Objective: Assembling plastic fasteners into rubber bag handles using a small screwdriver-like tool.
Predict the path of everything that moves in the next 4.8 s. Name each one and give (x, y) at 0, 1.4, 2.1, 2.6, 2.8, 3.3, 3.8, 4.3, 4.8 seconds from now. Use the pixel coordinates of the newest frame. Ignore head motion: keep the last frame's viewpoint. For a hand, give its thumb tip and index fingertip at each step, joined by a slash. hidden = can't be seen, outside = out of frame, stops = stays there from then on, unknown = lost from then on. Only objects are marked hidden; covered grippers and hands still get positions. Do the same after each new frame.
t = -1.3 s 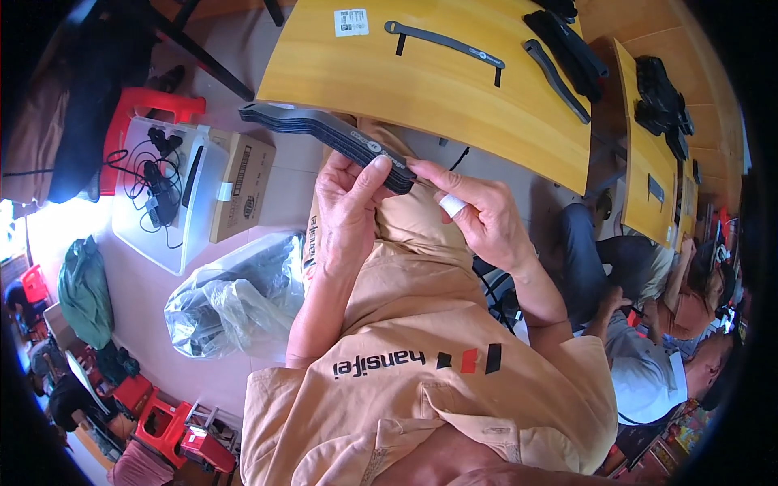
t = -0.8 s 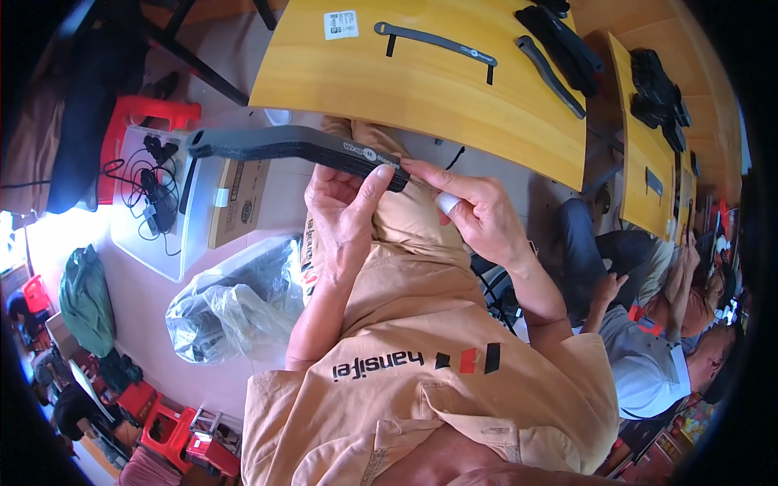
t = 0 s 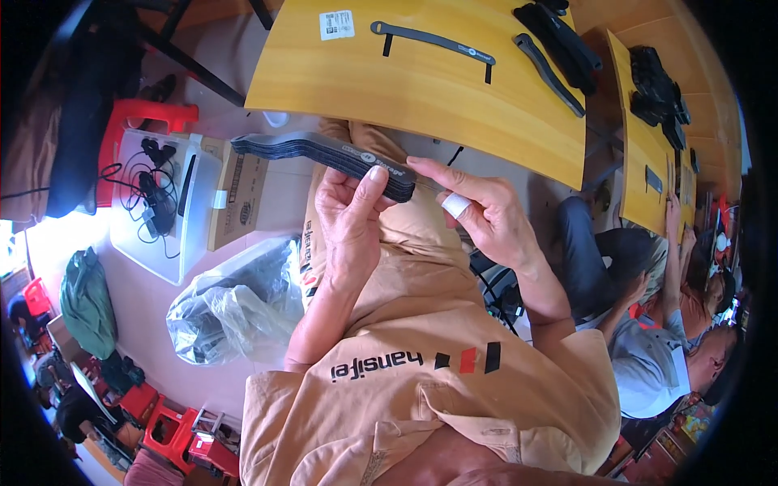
stack of gray straps: (323, 151) (297, 185) (295, 156) (301, 151) (304, 146) (304, 147) (318, 138) (323, 137) (345, 146)
small yellow-and-black screwdriver: (428, 187) (421, 187) (412, 179) (408, 182) (407, 183) (405, 186) (404, 188) hidden hidden
left hand: (372, 171)/(368, 163) (395, 184)/(372, 171) (377, 169)/(356, 156) (387, 168)/(379, 166) (385, 171)/(382, 169) (381, 165)/(383, 167) (381, 183)/(376, 178) (384, 178)/(379, 174) (384, 201)/(388, 198)
right hand: (453, 196)/(420, 160) (454, 200)/(411, 166) (427, 186)/(398, 153) (432, 194)/(394, 158) (421, 188)/(394, 155) (423, 187)/(390, 151) (424, 196)/(385, 172) (419, 191)/(386, 165) (417, 179)/(398, 166)

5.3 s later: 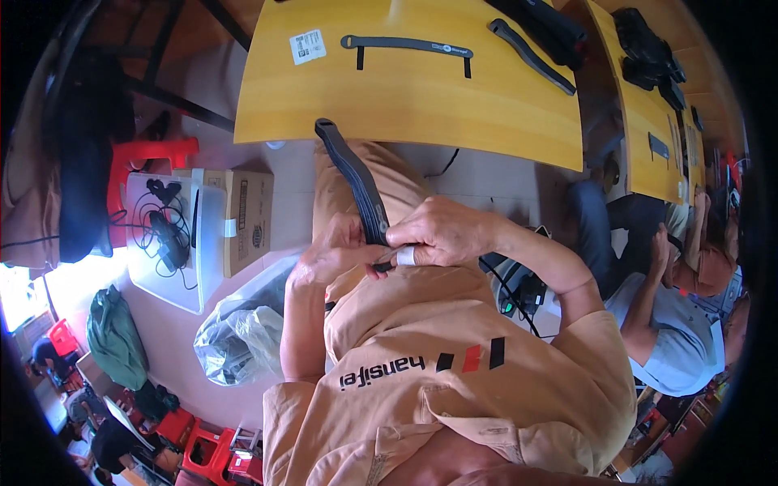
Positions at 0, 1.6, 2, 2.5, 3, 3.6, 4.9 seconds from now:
stack of gray straps: (360, 185) (259, 111) (290, 70) (284, 64) stops
single gray strap: hidden (467, 180) (465, 167) (462, 171) (448, 160) (408, 67) (409, 56)
small yellow-and-black screwdriver: hidden (513, 205) (522, 191) (517, 180) (511, 157) (505, 74) (488, 67)
left hand: (385, 251)/(389, 247) (255, 170)/(265, 153) (301, 112)/(286, 110) (442, 143)/(446, 138) (438, 170)/(431, 166) (343, 65)/(342, 66) (341, 51)/(339, 52)
right hand: (399, 261)/(410, 246) (518, 212)/(527, 208) (516, 198)/(516, 188) (494, 179)/(493, 170) (482, 161)/(476, 154) (484, 78)/(481, 77) (477, 68)/(481, 57)

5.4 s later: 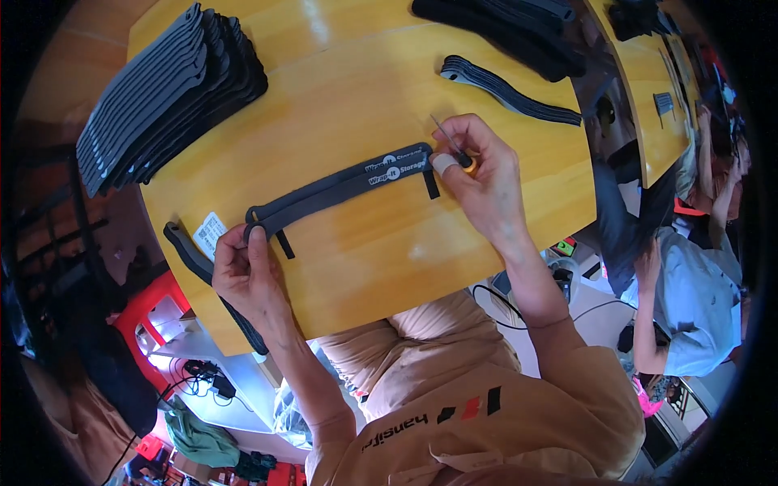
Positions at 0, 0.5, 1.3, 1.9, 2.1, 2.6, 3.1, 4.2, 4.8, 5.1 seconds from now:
single gray strap: (338, 194) (337, 194) (336, 193) (336, 192) (337, 192) (336, 191) (334, 185) (333, 166) (321, 178) (324, 209)
small yellow-and-black screwdriver: (456, 149) (458, 150) (453, 150) (452, 151) (451, 151) (449, 151) (444, 144) (446, 118) (461, 137) (472, 131)
left hand: (256, 229)/(253, 228) (257, 228)/(253, 227) (256, 226)/(252, 228) (255, 224)/(251, 227) (255, 225)/(252, 227) (254, 225)/(253, 228) (256, 216)/(256, 220) (245, 208)/(246, 217) (421, 206)/(382, 153) (316, 252)/(240, 238)
right hand: (442, 158)/(444, 138) (440, 153)/(446, 135) (441, 154)/(445, 136) (438, 153)/(445, 135) (438, 153)/(444, 138) (438, 153)/(442, 139) (435, 147)/(440, 134) (438, 127)/(434, 124) (472, 146)/(476, 140) (483, 141)/(486, 136)

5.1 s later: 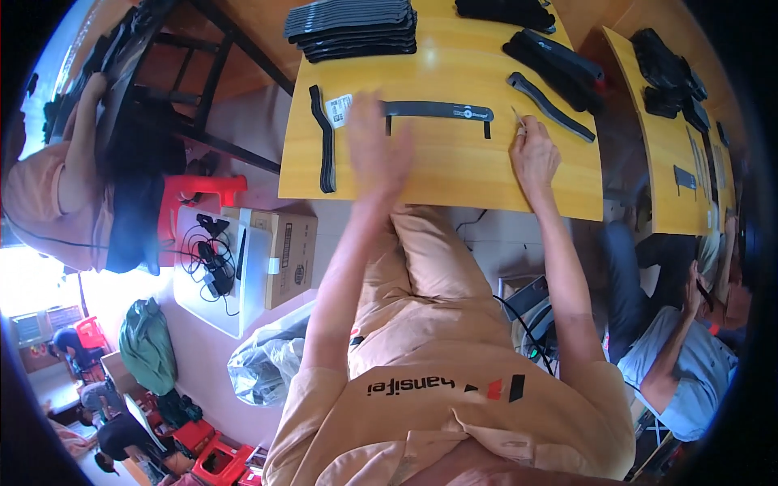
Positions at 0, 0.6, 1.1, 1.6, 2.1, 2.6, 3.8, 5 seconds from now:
stack of gray straps: (327, 137) (311, 191) (338, 219) (341, 219) (324, 219) (315, 222) (309, 248) (329, 207)
small yellow-and-black screwdriver: (519, 122) (515, 135) (411, 260) (414, 265) (417, 261) (417, 257) hidden hidden
left hand: (412, 128)/(378, 96) (312, 215)/(331, 203) (350, 236)/(371, 223) (362, 238)/(376, 224) (364, 240)/(368, 223) (374, 242)/(366, 222) (384, 241)/(369, 225) (389, 242)/(389, 245)
right hand: (524, 130)/(527, 127) (508, 142)/(509, 132) (430, 265)/(400, 242) (444, 270)/(400, 245) (440, 265)/(404, 243) (449, 264)/(405, 239) (435, 258)/(401, 227) (431, 257)/(399, 238)

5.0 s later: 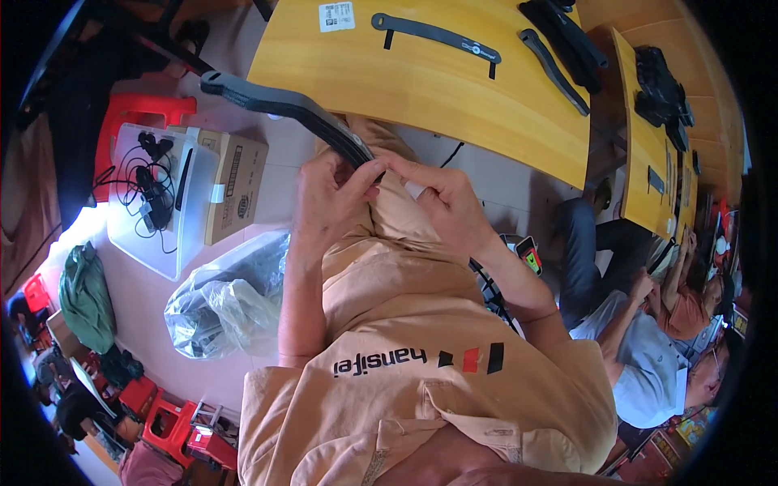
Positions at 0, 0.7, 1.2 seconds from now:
stack of gray straps: (304, 113) (290, 123) (299, 113)
left hand: (377, 160)/(372, 166) (374, 152)/(375, 161) (360, 163)/(360, 172)

